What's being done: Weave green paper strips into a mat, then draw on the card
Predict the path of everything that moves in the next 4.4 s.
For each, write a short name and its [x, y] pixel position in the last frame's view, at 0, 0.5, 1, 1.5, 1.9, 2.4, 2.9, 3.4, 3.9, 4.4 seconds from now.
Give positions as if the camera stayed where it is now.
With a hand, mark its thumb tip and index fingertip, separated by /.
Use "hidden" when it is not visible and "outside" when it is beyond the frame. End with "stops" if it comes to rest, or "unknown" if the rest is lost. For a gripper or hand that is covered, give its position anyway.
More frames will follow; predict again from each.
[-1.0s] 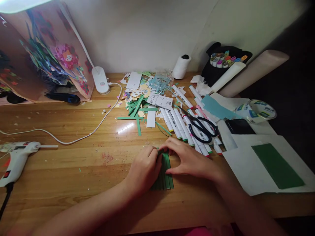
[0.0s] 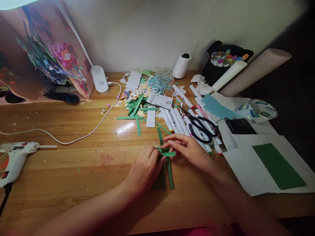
green woven paper mat: [164, 172] [163, 168] [156, 160] [155, 161] [156, 161] [156, 160] [158, 170] [158, 174] [158, 171] [158, 170]
green paper strip: [129, 118] [129, 118] [129, 118] [129, 118] [129, 118] [129, 118] [128, 119] [152, 152] [161, 161] [163, 163]
left hand: [163, 157]/[161, 160] [162, 158]/[165, 158] [164, 179]/[168, 167] [165, 179]/[169, 167] [166, 179]/[169, 167] [166, 177]/[169, 171] [121, 121]/[120, 121] [148, 155]/[147, 157] [154, 178]/[145, 163] [152, 176]/[148, 178]
right hand: [167, 141]/[163, 142] [172, 154]/[170, 154] [169, 155]/[169, 157] [166, 157]/[166, 156] [164, 155]/[164, 156] [171, 155]/[168, 153] [171, 146]/[167, 148] [161, 161]/[155, 156] [161, 165]/[158, 165] [163, 164]/[159, 166]

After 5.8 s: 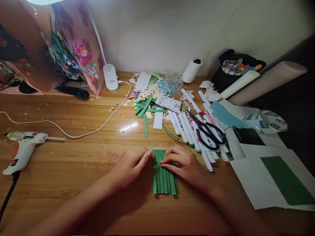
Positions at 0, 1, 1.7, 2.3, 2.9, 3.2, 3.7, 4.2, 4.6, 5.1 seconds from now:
green paper strip: [160, 161] [160, 160] [160, 160] [161, 162] [163, 160] [162, 158] [162, 157] [168, 163] stops
left hand: [151, 153]/[155, 161] [150, 152]/[155, 160] [151, 160]/[157, 161] [157, 163]/[160, 163] [157, 160]/[159, 163] [158, 159]/[160, 162] [158, 159]/[159, 162] [159, 161]/[159, 162] [158, 159]/[158, 162] [157, 177]/[162, 167]
right hand: [164, 164]/[162, 165] [162, 162]/[163, 163] [163, 162]/[164, 163] [163, 162]/[162, 163] [164, 178]/[158, 156] [163, 178]/[157, 157] [163, 160]/[160, 156] [175, 150]/[166, 149] [168, 164]/[165, 163] [168, 162]/[166, 163]

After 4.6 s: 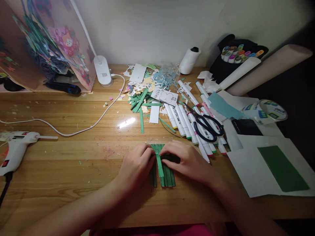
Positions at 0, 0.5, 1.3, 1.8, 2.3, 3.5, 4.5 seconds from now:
left hand: [154, 154]/[154, 157] [152, 172]/[158, 161] [156, 182]/[161, 169] [156, 181]/[160, 169] [152, 171]/[161, 168] [159, 156]/[162, 158] [159, 156]/[160, 159]
right hand: [165, 159]/[161, 157] [164, 156]/[162, 157] [156, 156]/[155, 157] [164, 156]/[161, 156] [168, 158]/[167, 154] [168, 165]/[165, 155] [165, 152]/[167, 148]

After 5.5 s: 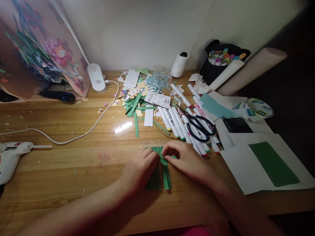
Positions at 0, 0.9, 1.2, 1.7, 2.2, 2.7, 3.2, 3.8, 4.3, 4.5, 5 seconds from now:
green woven paper mat: [159, 170] [159, 163] [160, 167] [164, 167] [163, 169] [163, 167] [163, 170] [163, 170] [163, 169] [154, 162] [154, 165]
left hand: [157, 158]/[157, 162] [158, 173]/[162, 173] [165, 167]/[164, 165] [161, 158]/[163, 161] [159, 160]/[161, 164] [163, 160]/[163, 164] [163, 159]/[161, 162] [160, 156]/[161, 162] [155, 167]/[163, 163] [161, 188]/[168, 169] [171, 195]/[171, 175]
right hand: [169, 156]/[164, 157] [168, 155]/[163, 154] [167, 154]/[159, 151] [170, 169]/[157, 148] [167, 160]/[161, 148] [170, 138]/[165, 143] [169, 150]/[167, 151] [165, 152]/[168, 155] [172, 154]/[166, 161] [169, 158]/[166, 159] [164, 158]/[164, 158]

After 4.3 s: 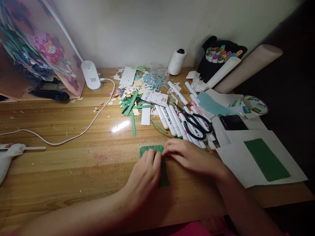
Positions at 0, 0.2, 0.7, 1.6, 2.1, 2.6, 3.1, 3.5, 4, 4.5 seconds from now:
green woven paper mat: [160, 167] [152, 161] [152, 164] [150, 163] [153, 168] [145, 160] [155, 171] [153, 176] [153, 169] [154, 167]
green paper strip: [133, 125] [133, 125] [133, 125] [133, 125] [133, 125] [133, 125] [136, 120] [149, 163] [158, 157] [165, 144]
left hand: [153, 166]/[160, 162] [159, 187]/[166, 168] [168, 193]/[168, 173] [173, 188]/[168, 173] unknown
right hand: [169, 153]/[163, 160] [166, 156]/[163, 157] [161, 157]/[161, 157] [156, 157]/[156, 157] [159, 151]/[160, 152] [163, 145]/[164, 149] [165, 142]/[165, 146] [149, 167]/[148, 162] [159, 156]/[159, 157] [163, 142]/[164, 143]

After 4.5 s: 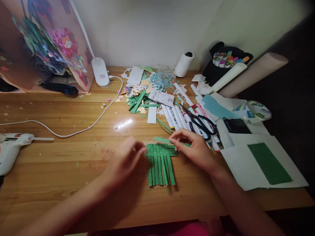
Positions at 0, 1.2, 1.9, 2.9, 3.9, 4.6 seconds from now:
green paper strip: [171, 142] [164, 159] [163, 159] [163, 159] [152, 156] [160, 151]
left hand: [142, 147]/[142, 151] [154, 180]/[156, 166] [151, 182]/[156, 172] [149, 175]/[155, 164] [147, 164]/[148, 169] [148, 163]/[147, 169]
right hand: [170, 139]/[170, 140] [163, 157]/[163, 155] [161, 157]/[161, 155] [162, 156]/[161, 156] [157, 170]/[148, 155] [158, 152]/[154, 147]

